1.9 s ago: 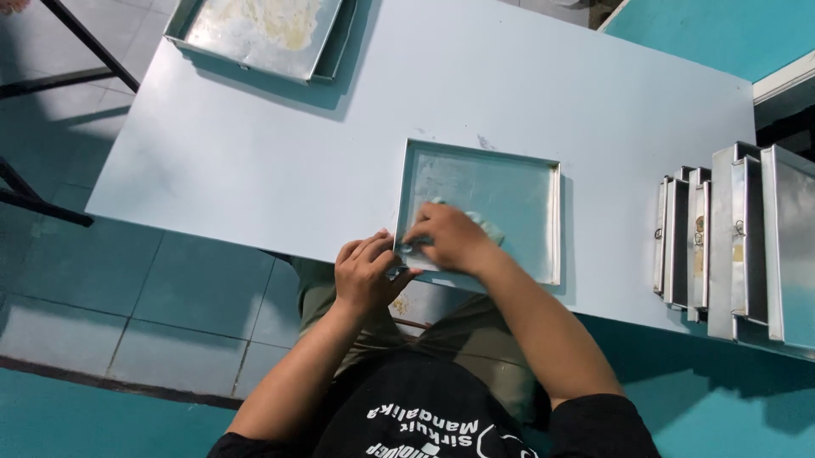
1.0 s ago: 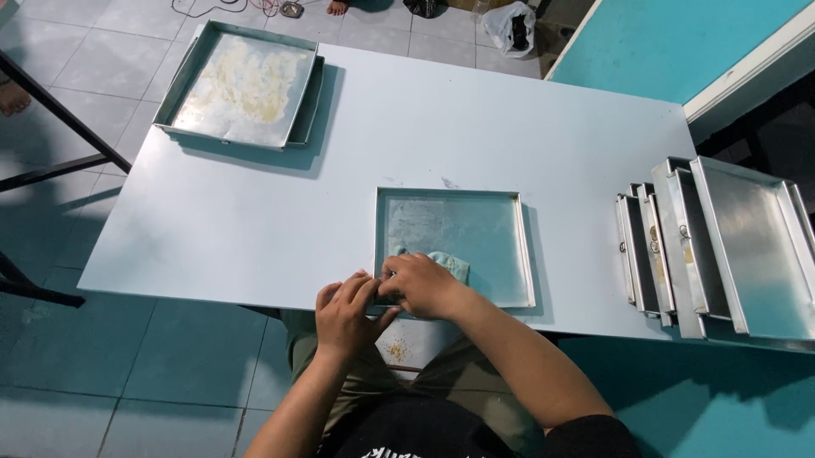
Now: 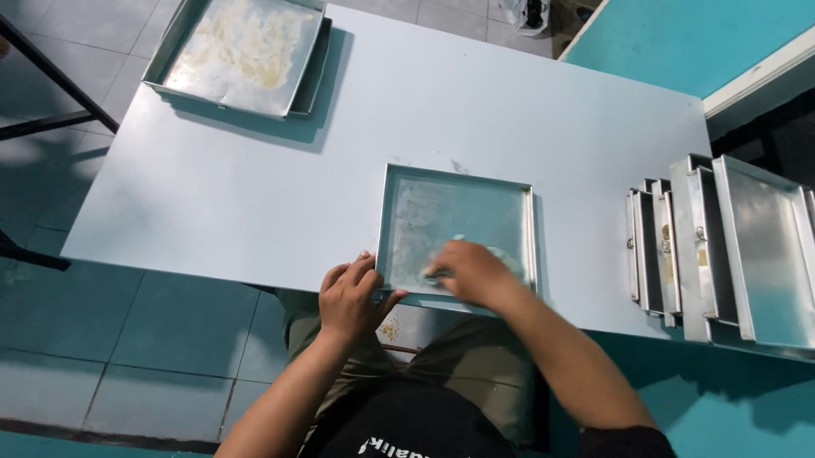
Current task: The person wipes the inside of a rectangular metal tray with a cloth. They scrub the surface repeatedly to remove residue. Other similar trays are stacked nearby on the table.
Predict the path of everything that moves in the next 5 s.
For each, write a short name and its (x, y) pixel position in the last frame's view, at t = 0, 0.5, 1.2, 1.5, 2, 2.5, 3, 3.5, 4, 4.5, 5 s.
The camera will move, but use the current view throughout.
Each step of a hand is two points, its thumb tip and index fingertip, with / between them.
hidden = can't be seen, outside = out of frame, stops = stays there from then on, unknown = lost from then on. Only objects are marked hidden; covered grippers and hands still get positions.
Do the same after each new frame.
light green cloth: (488, 261) (438, 228) (445, 235) (448, 257) (449, 203) (444, 197) (450, 228) (474, 220) (448, 243) (475, 218) (451, 246)
right hand: (443, 283)/(435, 277) (392, 222)/(391, 218) (390, 234)/(389, 223) (391, 277)/(390, 270) (400, 185)/(399, 183) (393, 186)/(386, 180) (390, 241)/(386, 234) (454, 194)/(450, 190) (396, 264)/(389, 256) (458, 192)/(455, 186) (396, 267)/(390, 258)

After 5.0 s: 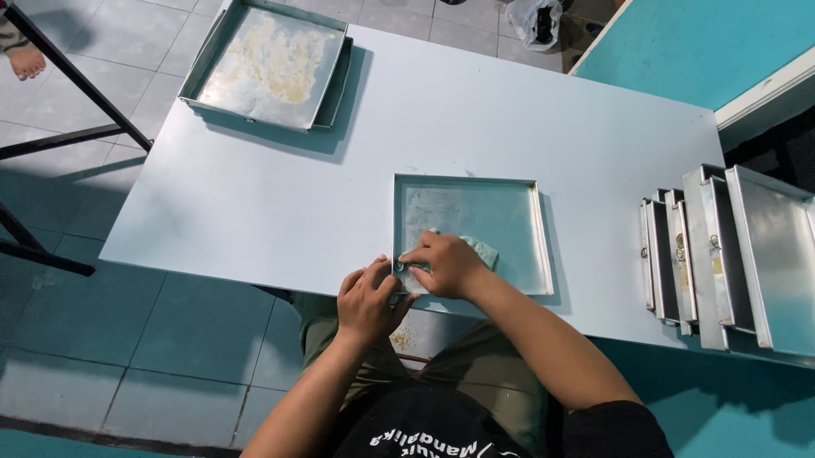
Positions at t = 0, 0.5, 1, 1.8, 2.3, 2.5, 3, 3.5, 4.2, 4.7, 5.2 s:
light green cloth: (466, 251) (510, 223) (458, 242) (460, 237) (465, 224) (468, 221) (478, 237) (547, 239) (513, 248) (462, 261) (567, 284)
right hand: (412, 271)/(406, 262) (468, 200)/(467, 192) (405, 231)/(403, 222) (404, 241)/(402, 232) (417, 204)/(411, 198) (421, 200)/(417, 191) (451, 221)/(427, 204) (518, 222)/(521, 218) (496, 233)/(487, 217) (417, 286)/(404, 280) (503, 298)/(503, 298)

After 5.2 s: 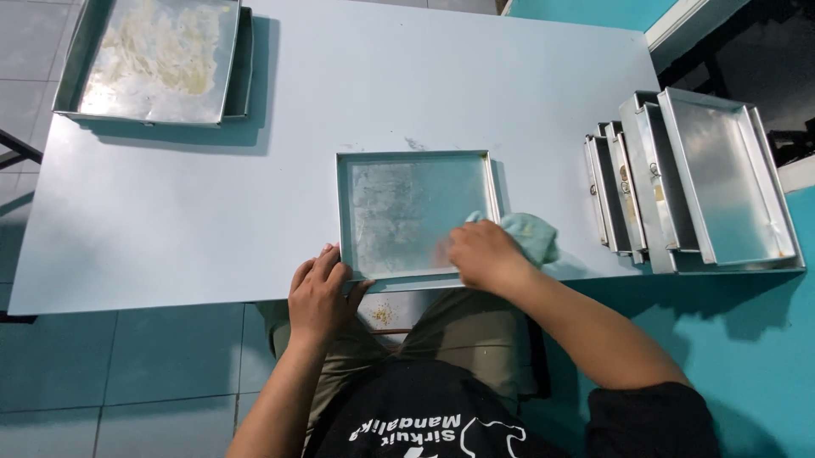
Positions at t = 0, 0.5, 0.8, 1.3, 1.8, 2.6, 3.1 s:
light green cloth: (522, 237) (547, 220) (528, 176) (422, 183) (412, 229) (524, 220) (512, 254)
left hand: (368, 281)/(352, 273) (368, 284)/(351, 277) (368, 284)/(349, 280) (368, 284)/(350, 278) (369, 283)/(349, 272) (371, 291)/(333, 255) (357, 209)/(334, 203)
right hand: (463, 263)/(464, 262) (484, 222)/(490, 226) (467, 172)/(471, 176) (388, 171)/(382, 163) (358, 255)/(351, 240) (520, 194)/(534, 157) (499, 222)/(501, 202)

